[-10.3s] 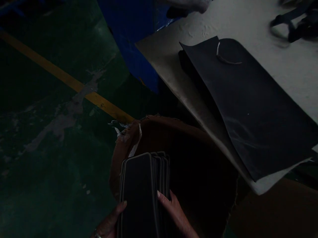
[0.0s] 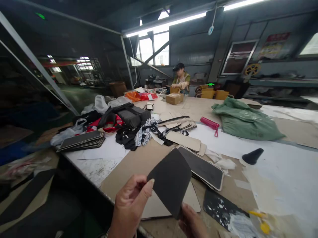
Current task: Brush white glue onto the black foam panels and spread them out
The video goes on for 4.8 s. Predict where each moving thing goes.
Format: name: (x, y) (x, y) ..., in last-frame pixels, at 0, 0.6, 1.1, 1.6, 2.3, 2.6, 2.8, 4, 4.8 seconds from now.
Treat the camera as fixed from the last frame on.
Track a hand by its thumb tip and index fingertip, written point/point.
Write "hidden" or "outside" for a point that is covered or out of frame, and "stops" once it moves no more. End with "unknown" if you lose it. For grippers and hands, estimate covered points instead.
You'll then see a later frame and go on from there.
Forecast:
black foam panel with glued side: (170, 181) (169, 195) (167, 196) (167, 196) (167, 197) (167, 197) (168, 197) (166, 192) (167, 185)
beige backing board: (158, 206) (158, 206) (158, 206) (158, 206) (167, 198) (167, 198) (168, 198) (166, 195) (166, 194)
left hand: (152, 183)/(149, 188) (143, 210)/(140, 220) (142, 213)/(139, 221) (142, 213)/(139, 221) (143, 212)/(139, 222) (143, 212)/(140, 222) (141, 213)/(138, 222) (158, 208)/(159, 191) (158, 209)/(159, 192)
right hand: (183, 203)/(180, 207) (195, 196)/(197, 198) (194, 196)/(197, 195) (194, 196)/(197, 194) (195, 197)/(196, 194) (195, 197)/(195, 193) (195, 197)/(195, 192) (184, 193)/(187, 184) (178, 193)/(183, 176)

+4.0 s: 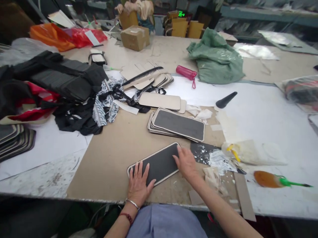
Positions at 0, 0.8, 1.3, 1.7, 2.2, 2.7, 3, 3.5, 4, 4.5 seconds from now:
black foam panel with glued side: (157, 166) (156, 165) (159, 167) (159, 168) (141, 162) (139, 164) (135, 164) (137, 168) (137, 166) (129, 172)
beige backing board: (157, 166) (157, 154) (158, 168) (157, 178) (123, 161) (120, 161) (118, 165) (122, 173) (119, 169) (100, 173)
right hand: (174, 157)/(174, 148) (168, 159)/(170, 142) (181, 154)/(181, 147) (180, 152)/(182, 157) (167, 157)/(169, 158) (166, 161)/(170, 156) (159, 166)/(159, 157) (165, 160)/(163, 162) (162, 163)/(162, 162) (150, 166)/(146, 170)

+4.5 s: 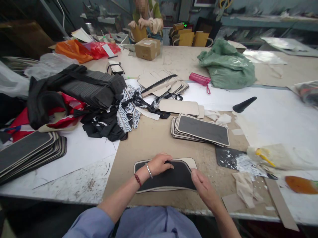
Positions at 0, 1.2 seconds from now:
black foam panel with glued side: (168, 177) (119, 155)
beige backing board: (168, 177) (119, 155)
left hand: (174, 166)/(175, 166) (120, 134)/(119, 131)
right hand: (191, 171)/(184, 175) (179, 148)/(179, 155)

